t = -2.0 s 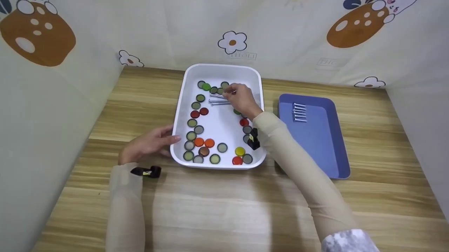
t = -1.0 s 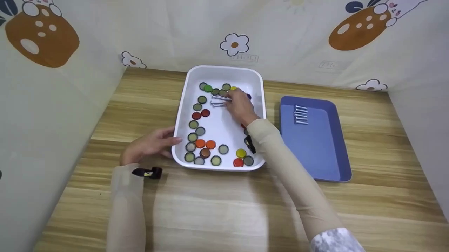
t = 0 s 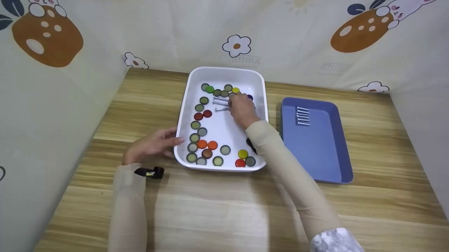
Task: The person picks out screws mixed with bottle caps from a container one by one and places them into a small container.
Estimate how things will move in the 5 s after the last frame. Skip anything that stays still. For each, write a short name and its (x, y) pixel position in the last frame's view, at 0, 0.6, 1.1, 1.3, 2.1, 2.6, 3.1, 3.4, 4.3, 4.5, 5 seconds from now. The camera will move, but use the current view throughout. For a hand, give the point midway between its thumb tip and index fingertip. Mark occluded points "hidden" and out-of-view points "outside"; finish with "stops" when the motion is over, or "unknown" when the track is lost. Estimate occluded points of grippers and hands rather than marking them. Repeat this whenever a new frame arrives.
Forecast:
long silver screw: (224, 109) (224, 109) (224, 111) (225, 110) (229, 104) (233, 107) (244, 107) (255, 105) (275, 108) (281, 110) (289, 115)
right hand: (228, 108) (227, 109) (229, 108) (229, 107) (234, 103) (237, 106) (248, 107) (259, 107) (280, 111) (285, 112) (291, 117)

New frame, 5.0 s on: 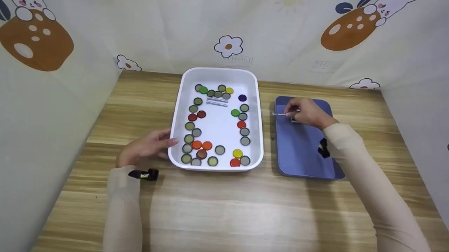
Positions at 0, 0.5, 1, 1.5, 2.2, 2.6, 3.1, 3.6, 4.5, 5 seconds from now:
long silver screw: (282, 114) (291, 119) (300, 125) stops
right hand: (284, 116) (294, 120) (302, 127) (304, 127) (303, 128) (302, 126) (300, 115) (279, 113) (241, 107) (229, 105)

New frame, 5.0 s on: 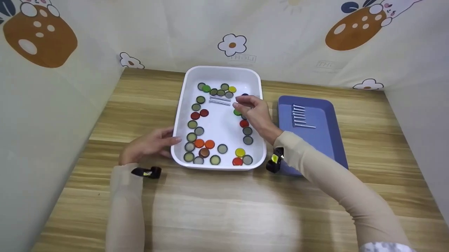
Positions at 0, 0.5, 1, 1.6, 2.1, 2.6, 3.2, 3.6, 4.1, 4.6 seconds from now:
right hand: (232, 104) (228, 100) (224, 95) (218, 95) (221, 98) (220, 102) (219, 107) (221, 108) stops

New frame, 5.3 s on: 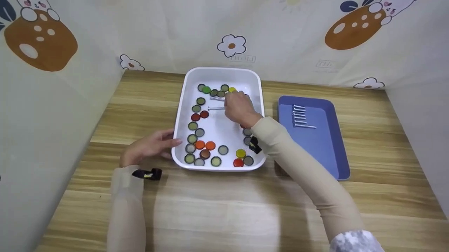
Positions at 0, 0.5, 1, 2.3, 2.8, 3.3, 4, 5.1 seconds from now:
long silver screw: (217, 109) (227, 110) (234, 109) (273, 120) (285, 125) (290, 126) (297, 125) (306, 129)
right hand: (225, 109) (236, 110) (243, 113) (280, 123) (290, 127) (296, 130) (303, 128) (311, 130)

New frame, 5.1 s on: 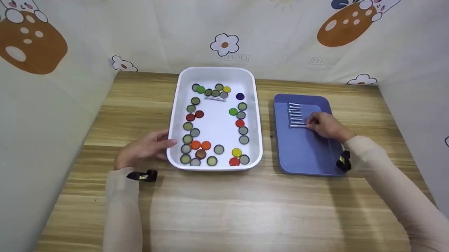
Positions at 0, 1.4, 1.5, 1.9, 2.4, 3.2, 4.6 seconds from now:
right hand: (305, 127) (300, 121) (299, 121) (282, 124) (267, 125) (246, 124) (226, 101)

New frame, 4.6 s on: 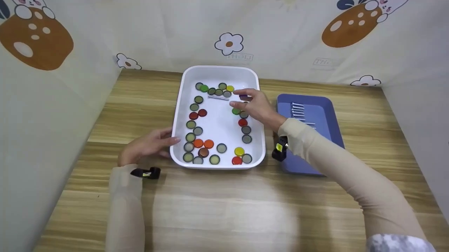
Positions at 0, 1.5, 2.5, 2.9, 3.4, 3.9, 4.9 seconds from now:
right hand: (229, 100) (216, 92) (219, 95) (219, 98) (222, 100) (223, 104) (225, 100)

